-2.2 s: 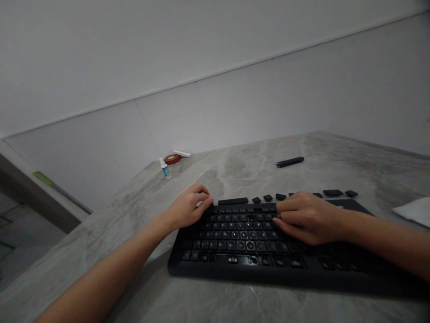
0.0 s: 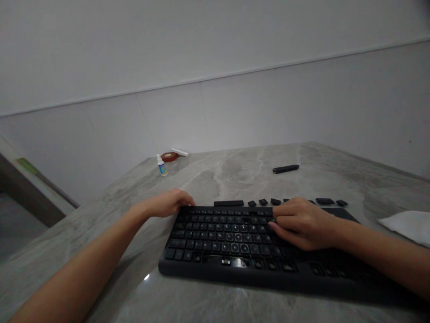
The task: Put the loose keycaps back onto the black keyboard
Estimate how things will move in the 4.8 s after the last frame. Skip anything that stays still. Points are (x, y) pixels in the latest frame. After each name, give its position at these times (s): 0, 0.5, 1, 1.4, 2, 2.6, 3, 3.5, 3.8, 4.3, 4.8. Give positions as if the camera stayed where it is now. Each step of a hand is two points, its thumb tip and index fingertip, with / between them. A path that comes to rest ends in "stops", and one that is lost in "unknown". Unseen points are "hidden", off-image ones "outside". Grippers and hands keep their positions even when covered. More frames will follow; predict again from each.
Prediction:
small black keycap: (188, 205) (181, 206) (189, 211) (192, 211) (199, 224) (195, 225) (197, 225) (199, 229) (200, 228) (197, 233) (199, 230)
left hand: (182, 206)/(195, 212) (177, 210)/(180, 211) (189, 209)/(188, 213) (192, 215)/(192, 212) (194, 220)/(197, 227) (196, 228)/(196, 232) (199, 221)/(193, 232) (199, 234)/(199, 231) (199, 232)/(201, 231) (191, 228)/(200, 236) (201, 223)/(198, 228)

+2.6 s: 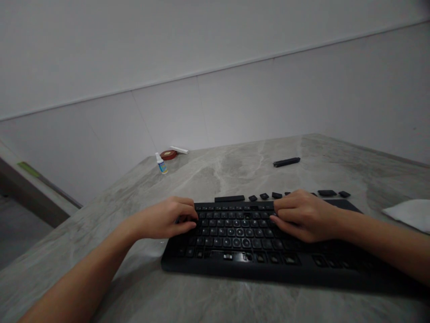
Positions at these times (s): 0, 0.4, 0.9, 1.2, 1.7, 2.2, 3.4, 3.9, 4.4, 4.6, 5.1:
small black keycap: (196, 222) (198, 221) (200, 225) (201, 224) (198, 229) (200, 226) (200, 245) (201, 250) stops
left hand: (197, 224)/(198, 228) (200, 217)/(194, 228) (200, 230)/(200, 227) (200, 228)/(202, 227) (192, 225)/(202, 232) (201, 219)/(199, 224) (194, 245)/(200, 248) (194, 253)/(193, 257) (196, 253)/(193, 260) (198, 254)/(196, 257) (203, 249)/(201, 259)

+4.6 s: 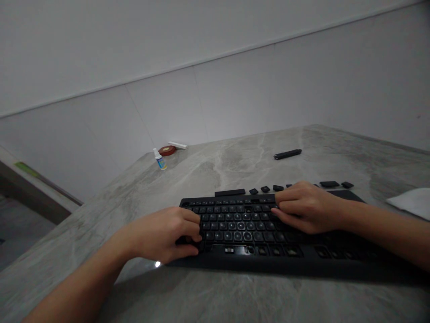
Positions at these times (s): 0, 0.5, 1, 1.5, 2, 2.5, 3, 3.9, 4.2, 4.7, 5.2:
long black spacebar keycap: (230, 192) (230, 192) (230, 192) (231, 191) (228, 190) (239, 200) (234, 228) (229, 233) (231, 230) (239, 234) (232, 224)
left hand: (199, 249)/(196, 252) (204, 244)/(201, 254) (198, 243)/(196, 241) (219, 211)/(221, 202) (224, 207)/(229, 197) (214, 201)/(223, 201) (220, 238)/(231, 230) (214, 236)/(225, 221) (215, 229)/(226, 221) (235, 230)/(244, 232) (216, 233)/(234, 227)
right hand: (274, 211)/(292, 221) (274, 210)/(292, 221) (271, 210)/(289, 221) (274, 211)/(290, 222) (274, 211)/(291, 221) (269, 208)/(278, 218) (249, 231)/(242, 227) (254, 239)/(249, 237) (255, 238)/(244, 231) (249, 245)/(243, 237) (250, 232)/(239, 219)

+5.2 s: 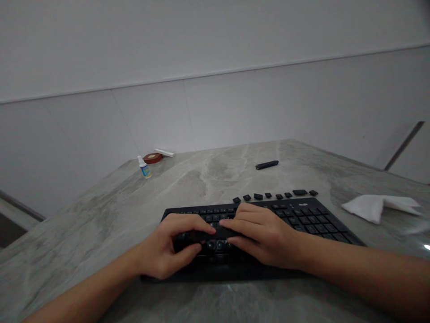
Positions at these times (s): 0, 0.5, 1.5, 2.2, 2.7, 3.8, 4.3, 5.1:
long black spacebar keycap: (214, 233) (216, 226) (216, 225) (210, 261) (211, 257) (212, 254) (211, 256) (209, 257)
left hand: (199, 243)/(216, 236) (205, 236)/(214, 223) (200, 226)/(205, 227) (190, 269)/(195, 269) (189, 260)/(195, 269) (191, 259)/(199, 264) (191, 262)/(194, 273) (194, 263)/(182, 274)
right hand: (230, 240)/(221, 228) (232, 229)/(225, 229) (232, 222)/(236, 238) (229, 265)/(229, 263) (232, 265)/(235, 267) (230, 257)/(235, 266) (233, 264)/(234, 269) (237, 275)/(235, 277)

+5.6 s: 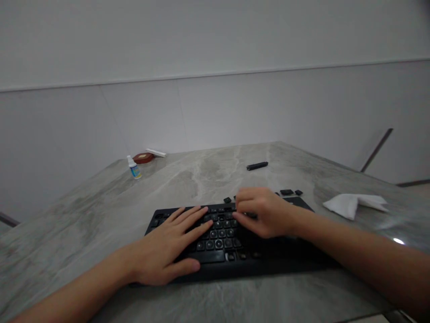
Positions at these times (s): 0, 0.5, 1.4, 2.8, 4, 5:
small black keycap: (227, 200) (227, 200) (230, 257) (229, 253) (229, 260) (231, 261)
left hand: (197, 267)/(216, 224) (201, 255)/(211, 217) (202, 218)/(216, 217) (207, 256)/(225, 263) (227, 259)/(228, 263) (227, 261)/(220, 268)
right hand: (235, 217)/(242, 224) (232, 198)/(228, 199) (237, 257)/(237, 256) (239, 261)/(229, 255) (239, 260)/(236, 270) (242, 276)/(260, 284)

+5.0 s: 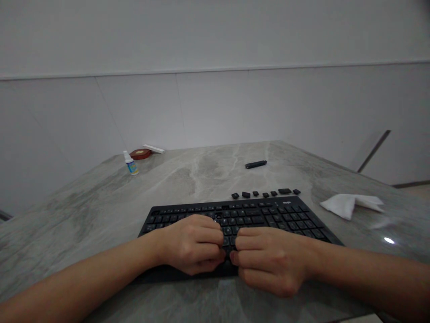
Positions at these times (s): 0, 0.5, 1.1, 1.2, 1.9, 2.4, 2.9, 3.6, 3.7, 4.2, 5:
small black keycap: (235, 196) (235, 196) (235, 196) (235, 196) (235, 196) (235, 196) (235, 196) (236, 194) (236, 195) (241, 244) (237, 250)
left hand: (223, 259)/(216, 266) (223, 255)/(213, 266) (220, 259)/(214, 267) (220, 258)/(214, 267) (221, 257)/(217, 264) (220, 261)/(221, 266) (208, 210)/(214, 212) (215, 217)/(219, 220) (216, 220)/(221, 222) (216, 225)/(223, 230) (227, 251)/(226, 259)
right hand: (239, 274)/(256, 282) (241, 277)/(256, 284) (235, 256)/(230, 262) (235, 257)/(232, 262) (236, 262)/(238, 269) (241, 268)/(242, 276) (238, 195)/(234, 195) (237, 197)/(236, 191) (239, 199)/(237, 192) (243, 248)/(241, 240) (247, 256)/(249, 260)

